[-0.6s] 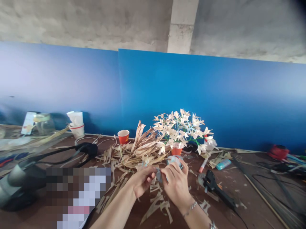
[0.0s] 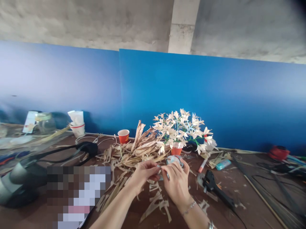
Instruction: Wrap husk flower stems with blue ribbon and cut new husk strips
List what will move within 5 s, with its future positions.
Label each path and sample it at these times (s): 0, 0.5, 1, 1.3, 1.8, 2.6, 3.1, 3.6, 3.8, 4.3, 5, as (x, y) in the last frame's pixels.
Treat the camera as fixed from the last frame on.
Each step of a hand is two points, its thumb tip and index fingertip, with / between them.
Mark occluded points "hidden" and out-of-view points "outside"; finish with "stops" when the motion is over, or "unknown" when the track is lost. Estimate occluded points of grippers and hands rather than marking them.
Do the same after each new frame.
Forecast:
light blue ribbon strip: (161, 177) (158, 174) (159, 176) (166, 173) (163, 175) (158, 172) (167, 174) (158, 173) (166, 175) (162, 174) (157, 188)
right hand: (165, 168)/(162, 172) (158, 171)/(159, 177) (163, 170)/(160, 174) (160, 170)/(158, 174) (163, 171)/(161, 175) (158, 169)/(158, 175) (159, 171)/(159, 174) (158, 173)/(157, 178) (161, 172)/(160, 175) (163, 169)/(161, 174) (159, 174)/(158, 176)

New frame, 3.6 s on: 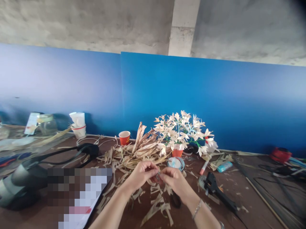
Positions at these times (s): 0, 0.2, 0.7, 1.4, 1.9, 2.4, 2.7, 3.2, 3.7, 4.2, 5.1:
husk flower sprig: (163, 180) (160, 174) (160, 174) (159, 176) (162, 181) (160, 176) (163, 184) (144, 188) (144, 188) (144, 191) (155, 186)
light blue ribbon strip: (159, 176) (167, 177) (163, 176) (158, 190) (159, 189) (159, 190) (159, 193) (141, 179) (143, 181) (148, 185) (149, 186)
left hand: (160, 170)/(158, 173) (162, 170)/(159, 172) (161, 170)/(159, 172) (160, 170)/(158, 174) (159, 170)/(158, 171) (160, 172)/(159, 173) (159, 171)/(158, 174) (137, 169)/(138, 171) (138, 168)/(139, 171) (138, 170)/(139, 173) (150, 170)/(147, 172)
right hand: (159, 175)/(158, 180) (162, 174)/(161, 177) (164, 171)/(163, 176) (160, 176)/(159, 178) (158, 173)/(158, 178) (159, 176)/(157, 179) (158, 175)/(158, 182) (154, 166)/(147, 166) (157, 168)/(152, 169) (145, 167)/(143, 166) (155, 171)/(151, 170)

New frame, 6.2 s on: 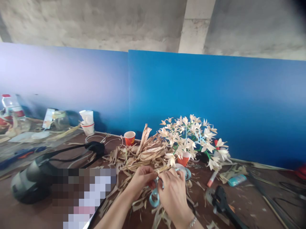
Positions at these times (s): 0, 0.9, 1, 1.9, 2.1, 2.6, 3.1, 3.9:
husk flower sprig: (157, 182) (161, 187) (162, 187) (165, 191) (167, 192) (159, 184) (159, 185) (157, 180)
light blue ribbon strip: (154, 197) (155, 191) (155, 191) (153, 194) (153, 195) (153, 194) (153, 193) (156, 194)
left hand: (159, 173)/(155, 178) (159, 173)/(159, 172) (158, 174)/(158, 174) (159, 176)/(158, 175) (158, 176)/(158, 178) (157, 174)/(157, 175) (158, 173)/(155, 177) (157, 174)/(154, 174)
right hand: (161, 179)/(158, 180) (160, 176)/(157, 176) (159, 178)/(156, 178) (159, 179)/(159, 183) (160, 182)/(161, 186) (161, 177)/(157, 182) (159, 181)/(157, 180) (161, 175)/(158, 178)

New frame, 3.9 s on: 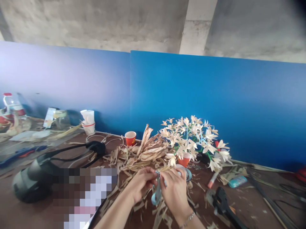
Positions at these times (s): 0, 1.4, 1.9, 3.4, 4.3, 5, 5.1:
light blue ribbon strip: (156, 194) (156, 191) (155, 187) (155, 188) stops
left hand: (158, 174)/(155, 175) (161, 171)/(157, 176) (158, 170)/(157, 170) (159, 170)/(156, 174) (160, 172)/(159, 170) (161, 173)/(159, 174) (161, 174)/(159, 173)

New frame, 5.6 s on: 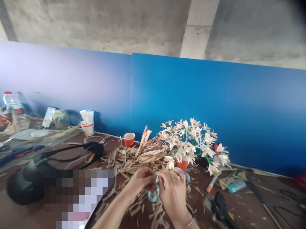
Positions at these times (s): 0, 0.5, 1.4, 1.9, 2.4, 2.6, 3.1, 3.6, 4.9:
husk flower sprig: (157, 180) (157, 180) (162, 196) (160, 193) (157, 184) (159, 191) (157, 181) (157, 184) (143, 217)
light blue ribbon strip: (153, 195) (153, 195) (154, 189) (152, 192) (153, 191) (152, 192) (153, 191) (152, 191) (146, 202)
left hand: (159, 176)/(156, 177) (158, 178)/(153, 178) (156, 177)/(154, 181) (155, 176)/(154, 177) (156, 175)/(154, 178) (155, 176)/(154, 177) (157, 175)/(154, 179) (156, 175)/(154, 176) (140, 190)/(141, 190)
right hand: (163, 177)/(159, 180) (162, 178)/(158, 180) (158, 185)/(158, 187) (158, 183)/(156, 187) (161, 181)/(156, 183) (158, 182)/(155, 185) (161, 181)/(158, 183) (159, 178)/(155, 185) (156, 188)/(155, 192)

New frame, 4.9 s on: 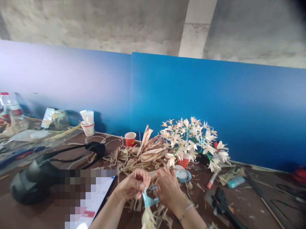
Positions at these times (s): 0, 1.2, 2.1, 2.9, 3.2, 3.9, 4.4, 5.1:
husk flower sprig: (148, 213) (161, 195) (159, 180) (158, 179) (158, 178) (158, 179) (158, 180) (159, 183)
light blue ribbon strip: (150, 199) (153, 192) (154, 195) (156, 193) (156, 192) (157, 191) (157, 192) (158, 196)
left hand: (144, 187)/(145, 187) (154, 177)/(151, 176) (157, 175)/(154, 177) (158, 174)/(157, 176) (158, 174)/(156, 175) (157, 174)/(156, 172) (157, 175)/(155, 174) (157, 177)/(156, 178)
right hand: (158, 185)/(157, 189) (162, 180)/(159, 185) (161, 183)/(157, 176) (162, 176)/(156, 177) (164, 174)/(157, 175) (164, 174)/(157, 174) (162, 177)/(157, 178) (158, 182)/(156, 179)

